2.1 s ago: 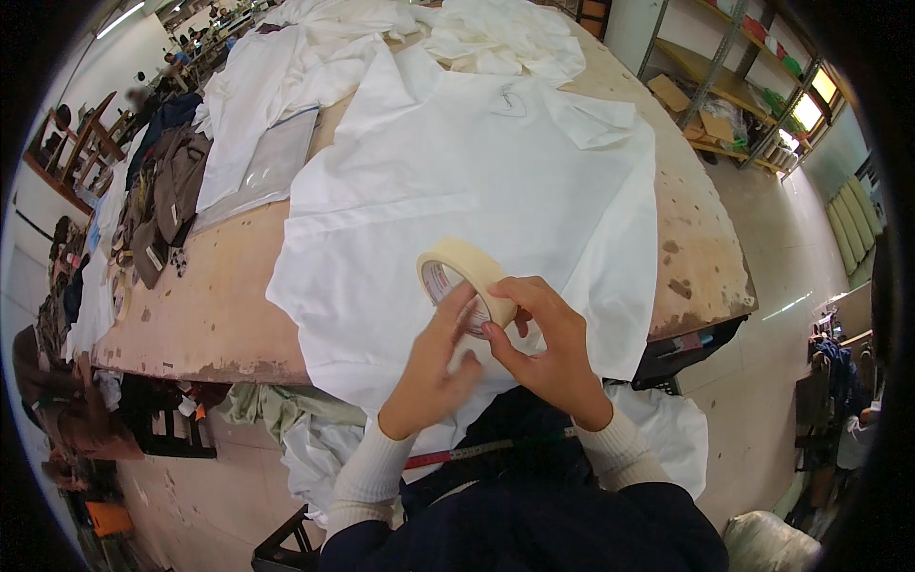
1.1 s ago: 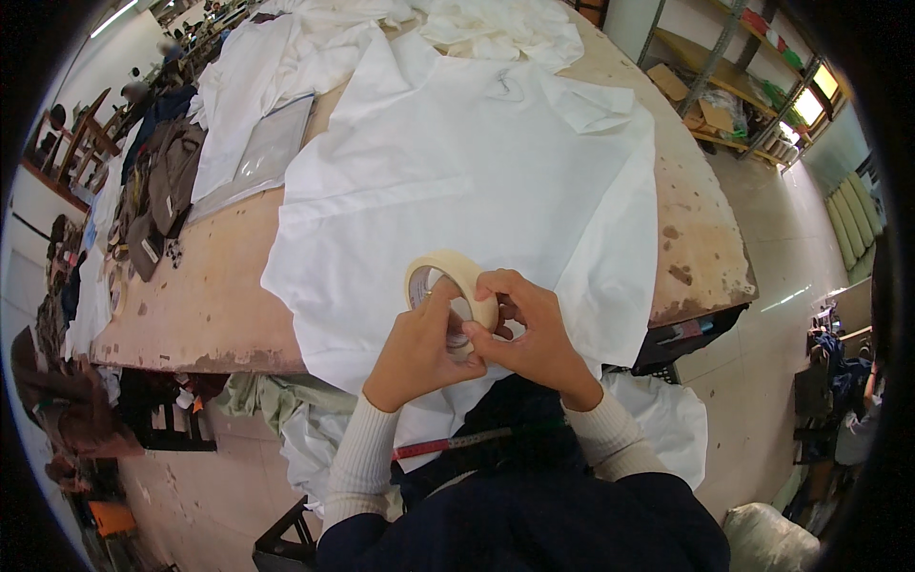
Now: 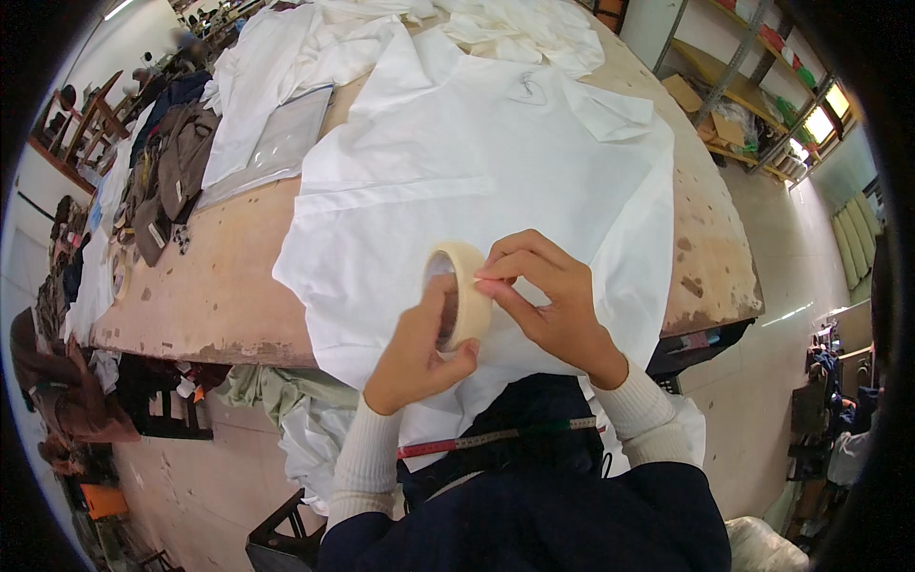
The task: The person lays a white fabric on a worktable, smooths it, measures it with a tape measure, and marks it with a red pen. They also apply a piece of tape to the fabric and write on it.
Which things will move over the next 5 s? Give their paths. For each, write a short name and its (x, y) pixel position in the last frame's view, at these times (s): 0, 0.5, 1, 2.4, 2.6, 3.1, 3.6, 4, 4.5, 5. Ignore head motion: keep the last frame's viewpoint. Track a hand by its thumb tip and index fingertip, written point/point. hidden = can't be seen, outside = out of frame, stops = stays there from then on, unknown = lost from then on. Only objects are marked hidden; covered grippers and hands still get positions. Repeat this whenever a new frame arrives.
masking tape roll: (456, 293) (429, 272) (325, 262) (291, 330) (295, 341) (483, 395) (693, 362) (686, 342) stops
strip of masking tape: hidden (474, 324) (446, 235) hidden (423, 266) stops
left hand: (469, 342)/(464, 285) (434, 306)/(453, 292) (396, 249)/(388, 234) (340, 331)/(323, 319) (337, 341)/(323, 331) (487, 420)/(469, 384) (435, 248)/(437, 226) (434, 251)/(435, 221) (436, 252)/(436, 221) (448, 269)/(442, 232)
right hand: (489, 283)/(486, 272) (497, 348)/(495, 330) (441, 219)/(441, 216) (368, 270)/(346, 223) (368, 247)/(348, 207) (529, 414)/(504, 368) (678, 388)/(685, 375) (694, 353)/(702, 341) (683, 370)/(695, 361) (776, 379)/(778, 364)

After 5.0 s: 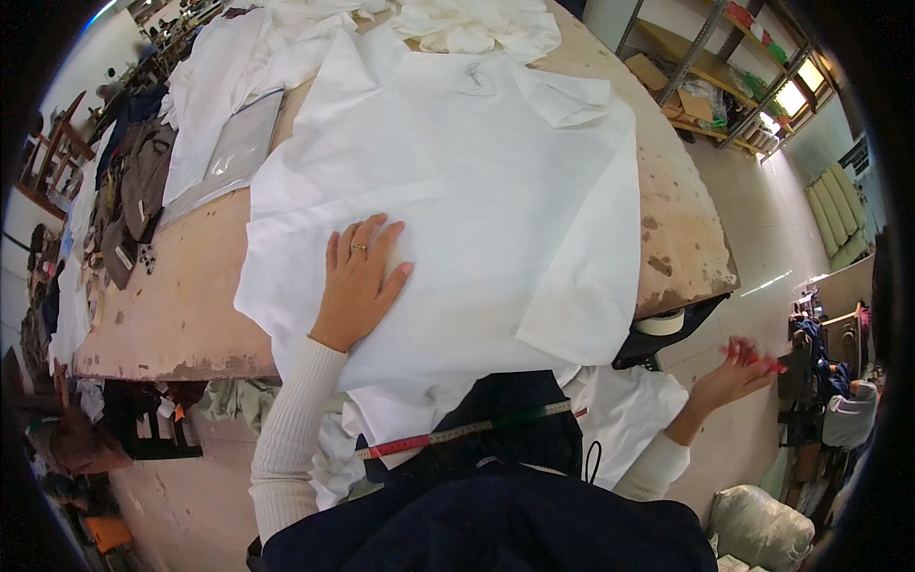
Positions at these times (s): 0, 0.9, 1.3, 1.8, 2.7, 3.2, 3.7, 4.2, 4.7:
red pen: (753, 360) (439, 186) (443, 192) (425, 230) stops
left hand: (404, 265)/(395, 228) (398, 294)/(383, 252) (407, 302)/(384, 250) (410, 306)/(383, 251) unknown
right hand: (757, 354)/(758, 339) (409, 193)/(404, 199) (414, 211)/(407, 209) (404, 280)/(404, 274) (401, 278)/(405, 272) (402, 275)/(405, 270) stops

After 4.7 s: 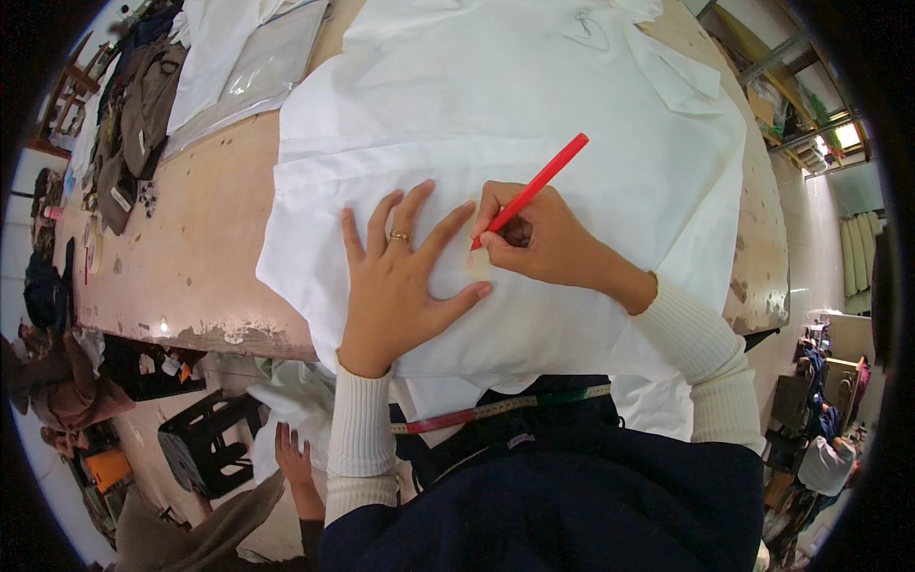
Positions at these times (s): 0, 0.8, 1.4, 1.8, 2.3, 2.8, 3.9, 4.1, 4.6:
red pen: (530, 192) (534, 187) (529, 171) (532, 171) (533, 168) (532, 165) (536, 161) (540, 160) (532, 189)
right hand: (482, 243)/(491, 235) (486, 241)/(494, 236) (489, 222)/(492, 220) (488, 222)/(495, 218) (487, 218)/(494, 214) (487, 212)/(493, 211) (488, 206)/(495, 204) (493, 214)/(499, 212) (489, 248)/(496, 241)

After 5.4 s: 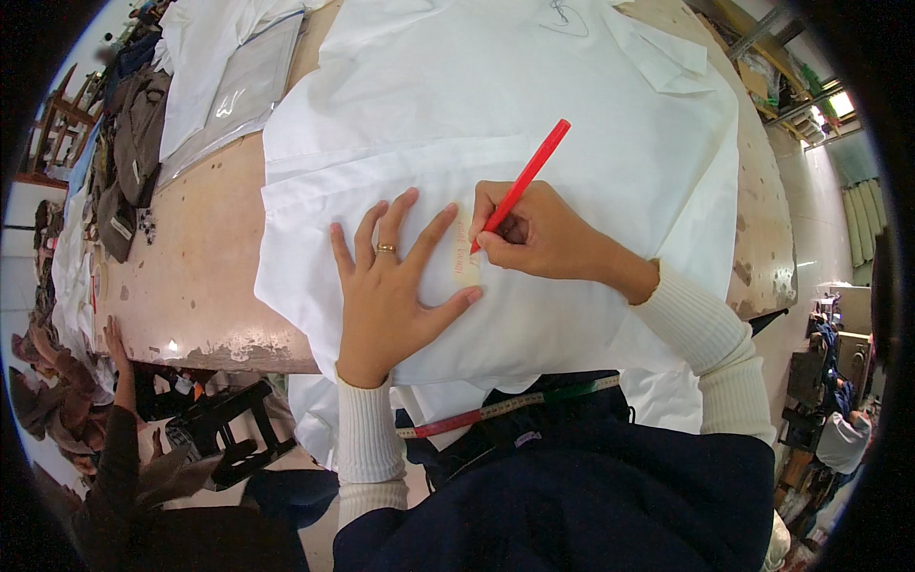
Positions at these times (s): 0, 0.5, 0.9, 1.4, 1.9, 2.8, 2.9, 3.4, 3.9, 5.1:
strip of masking tape: (466, 246) (466, 246) (466, 246) (466, 246) (466, 246) (466, 246) (466, 246) (466, 246) (490, 298) hidden
red pen: (520, 186) (522, 183) (522, 182) (523, 182) (520, 180) (745, 383) (727, 373) hidden hidden hidden
white shirt with embroidered logo: (503, 154) (503, 154) (503, 154) (503, 154) (503, 154) (503, 154) (503, 154) (503, 154) (523, 171) (737, 488)
right hand: (478, 248)/(489, 238) (479, 244)/(490, 234) (481, 240)/(490, 232) (482, 235)/(493, 231) (483, 230)/(490, 228) (734, 356)/(730, 353) (713, 350)/(712, 348) (695, 326)/(704, 322) (687, 277)/(731, 243) (777, 350)/(785, 342)

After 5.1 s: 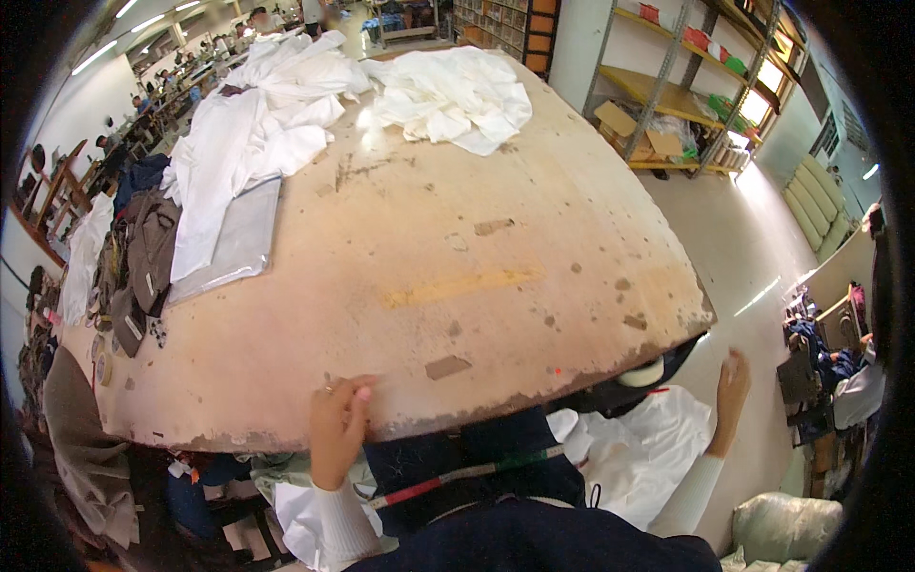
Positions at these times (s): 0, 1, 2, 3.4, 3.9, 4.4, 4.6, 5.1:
white long-sleeved garment: (446, 100) (415, 187) (402, 254) (469, 314) (538, 330) (562, 376) (526, 381) (537, 341)
left hand: (369, 391)/(373, 384) (389, 372)/(336, 346) (175, 350)/(161, 341) (435, 368)/(432, 351) (642, 517)/(654, 507) (460, 532)/(477, 498) (544, 315)/(542, 325) (537, 247)/(538, 246)
right hand: (717, 367)/(724, 356) (436, 254)/(414, 237) (622, 241)/(617, 231) (537, 295)/(529, 278) (513, 268)/(502, 259) (728, 155)/(717, 145) (744, 168)/(735, 159) (592, 51)/(571, 42)

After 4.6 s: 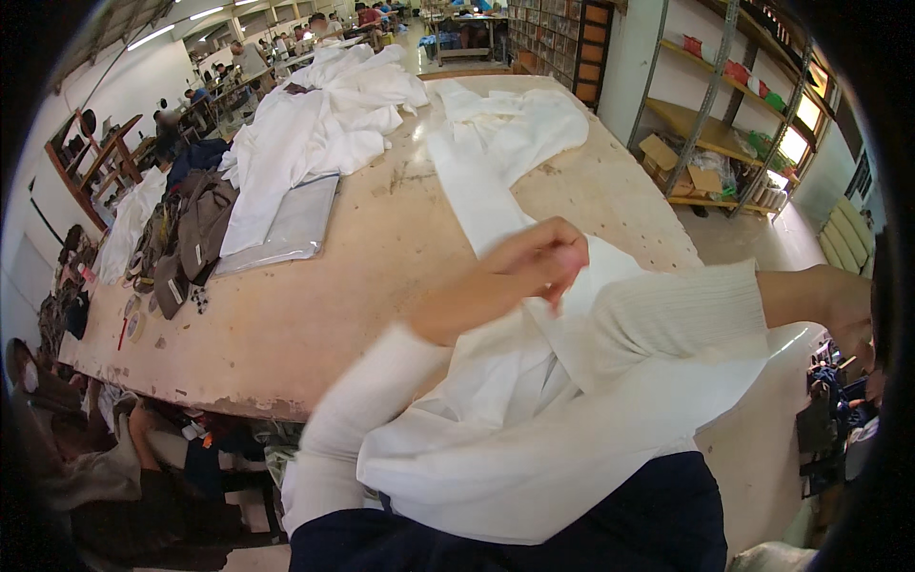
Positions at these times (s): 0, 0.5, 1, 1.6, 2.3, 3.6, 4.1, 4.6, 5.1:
white long-sleeved garment: (550, 393) (564, 349) (404, 191) (451, 241) (459, 187) (501, 275) (487, 326) (481, 321) (456, 308)
left hand: (569, 305)/(568, 319) (571, 256)/(572, 257) (329, 67)/(339, 75) (401, 9)/(423, 11) outside (355, 299)/(372, 271) (366, 304)/(366, 260) (349, 254)/(347, 244) (270, 207)/(266, 199)
right hand: (771, 197)/(763, 189) (629, 80)/(612, 71) (473, 102)/(490, 72) (447, 190)/(416, 140) (590, 170)/(584, 138) (586, 178)/(590, 169) (595, 207)/(590, 182) (545, 211)/(544, 202) (633, 140)/(624, 140)

